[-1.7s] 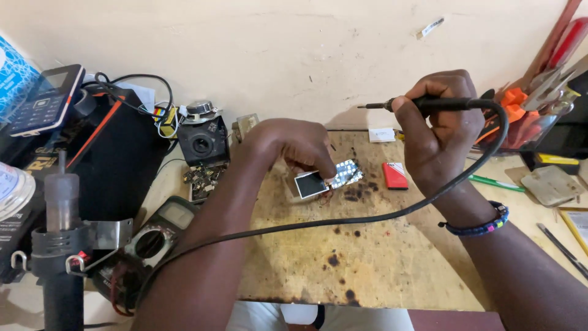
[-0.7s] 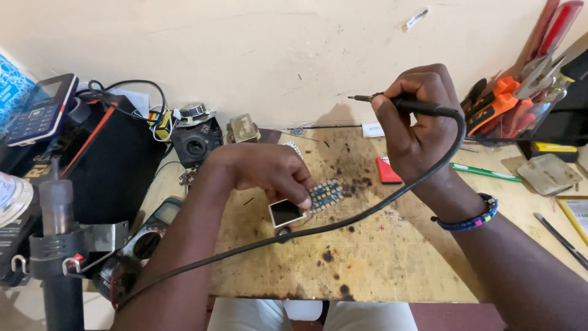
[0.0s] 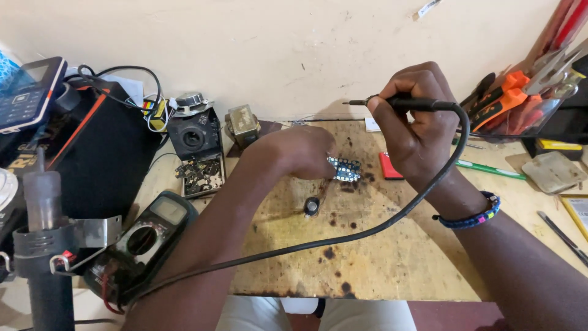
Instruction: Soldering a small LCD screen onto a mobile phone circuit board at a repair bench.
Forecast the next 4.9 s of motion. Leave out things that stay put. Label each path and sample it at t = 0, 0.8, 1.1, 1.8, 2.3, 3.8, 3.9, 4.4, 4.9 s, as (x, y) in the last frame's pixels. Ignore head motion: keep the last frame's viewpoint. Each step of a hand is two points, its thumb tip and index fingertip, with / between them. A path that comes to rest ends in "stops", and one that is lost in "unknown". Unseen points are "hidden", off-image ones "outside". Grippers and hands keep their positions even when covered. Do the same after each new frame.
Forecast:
black soldering iron: (401, 104) (394, 103) (390, 103) (386, 107) (381, 108) (373, 115) stops
left hand: (330, 173)/(323, 172) (316, 155)/(321, 168) (323, 156)/(323, 161) (326, 160)/(325, 163) (320, 157)/(321, 168) (327, 160)/(318, 170) stops
right hand: (376, 96)/(385, 98) (375, 100)/(391, 85) (373, 96)/(395, 77) (373, 101)/(388, 84) (360, 104)/(382, 87) (358, 113)/(372, 101) stops

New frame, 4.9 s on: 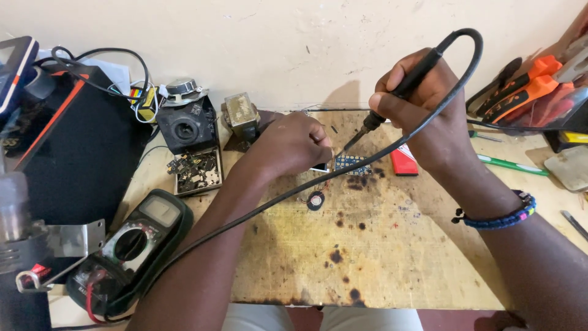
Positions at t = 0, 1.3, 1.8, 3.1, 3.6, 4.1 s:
left hand: (331, 155)/(329, 161) (332, 153)/(323, 164) (329, 155)/(313, 162) (331, 154)/(322, 167) (332, 154)/(330, 159) (330, 156)/(324, 165)

